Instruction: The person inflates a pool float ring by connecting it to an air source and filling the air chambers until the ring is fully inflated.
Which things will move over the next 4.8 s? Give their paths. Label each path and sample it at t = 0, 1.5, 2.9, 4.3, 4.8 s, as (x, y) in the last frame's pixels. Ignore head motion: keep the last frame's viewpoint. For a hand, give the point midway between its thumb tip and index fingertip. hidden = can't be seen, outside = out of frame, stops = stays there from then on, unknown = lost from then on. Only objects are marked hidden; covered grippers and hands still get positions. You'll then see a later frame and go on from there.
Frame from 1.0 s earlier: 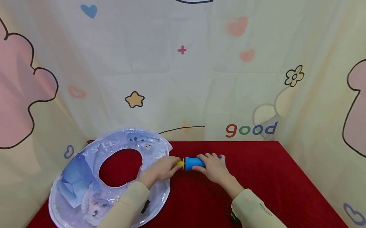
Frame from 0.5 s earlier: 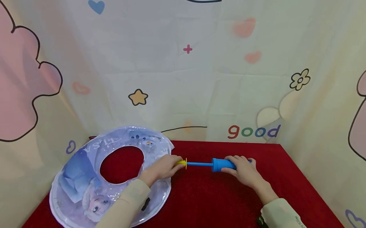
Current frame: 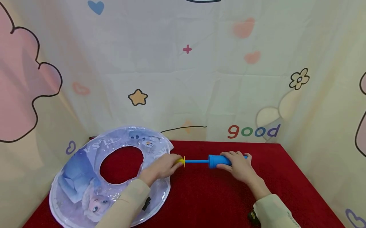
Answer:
blue hand air pump with yellow nozzle: (217, 161) (215, 162) (218, 160) (214, 161) (194, 162)
right hand: (218, 157) (216, 157) (219, 156) (215, 157) (198, 158)

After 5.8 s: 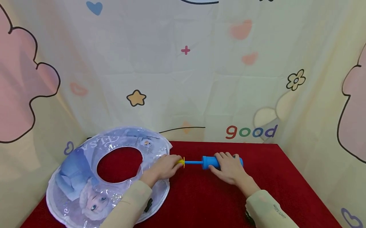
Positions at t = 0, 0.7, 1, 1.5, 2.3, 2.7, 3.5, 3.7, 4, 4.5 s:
blue hand air pump with yellow nozzle: (210, 161) (210, 163) (224, 161) (203, 160) (224, 165) (215, 163) (208, 164) (220, 164) (224, 164) (195, 164)
right hand: (212, 159) (211, 160) (226, 158) (205, 157) (224, 161) (216, 159) (210, 160) (222, 159) (225, 160) (197, 160)

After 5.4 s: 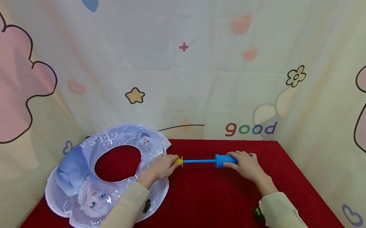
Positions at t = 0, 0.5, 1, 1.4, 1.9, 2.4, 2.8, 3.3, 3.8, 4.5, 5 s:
blue hand air pump with yellow nozzle: (222, 160) (193, 160) (208, 163) (223, 161) (197, 160) (210, 163) (223, 164) (193, 160) (213, 161) (201, 160) (204, 161)
right hand: (224, 157) (196, 156) (210, 159) (224, 158) (199, 157) (211, 159) (224, 159) (196, 156) (215, 158) (202, 156) (205, 157)

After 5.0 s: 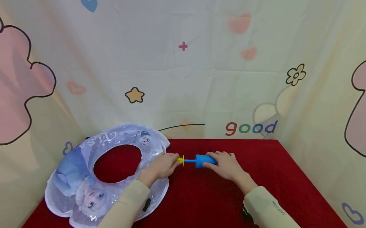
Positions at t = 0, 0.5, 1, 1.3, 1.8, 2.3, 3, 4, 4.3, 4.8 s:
blue hand air pump with yellow nozzle: (204, 160) (224, 159) (194, 159) (199, 160) (224, 159) (199, 158) (220, 161) (200, 161) (220, 162) (212, 160)
right hand: (205, 156) (225, 155) (197, 154) (202, 156) (226, 155) (200, 154) (221, 157) (202, 157) (221, 158) (214, 156)

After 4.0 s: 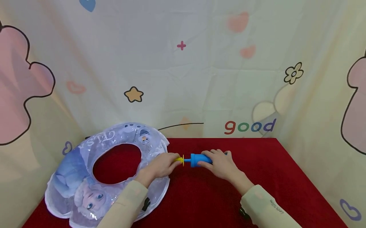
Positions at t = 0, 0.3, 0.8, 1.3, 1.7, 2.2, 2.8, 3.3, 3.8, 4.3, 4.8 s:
blue hand air pump with yellow nozzle: (199, 160) (219, 161) (211, 158) (199, 158) (223, 159) (201, 157) (209, 158) (224, 156) (194, 157) (214, 158) (221, 157)
right hand: (201, 156) (220, 156) (213, 154) (201, 155) (224, 155) (203, 153) (210, 154) (225, 153) (197, 154) (216, 155) (222, 153)

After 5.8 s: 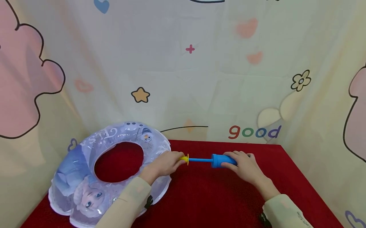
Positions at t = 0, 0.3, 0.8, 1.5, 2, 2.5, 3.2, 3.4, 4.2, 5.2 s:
blue hand air pump with yellow nozzle: (220, 160) (229, 161) (203, 161) (219, 160) (224, 160) (198, 157) (231, 159) (225, 159) (209, 160) (207, 159)
right hand: (221, 156) (232, 158) (205, 157) (220, 157) (225, 157) (201, 155) (233, 156) (226, 156) (211, 156) (209, 156)

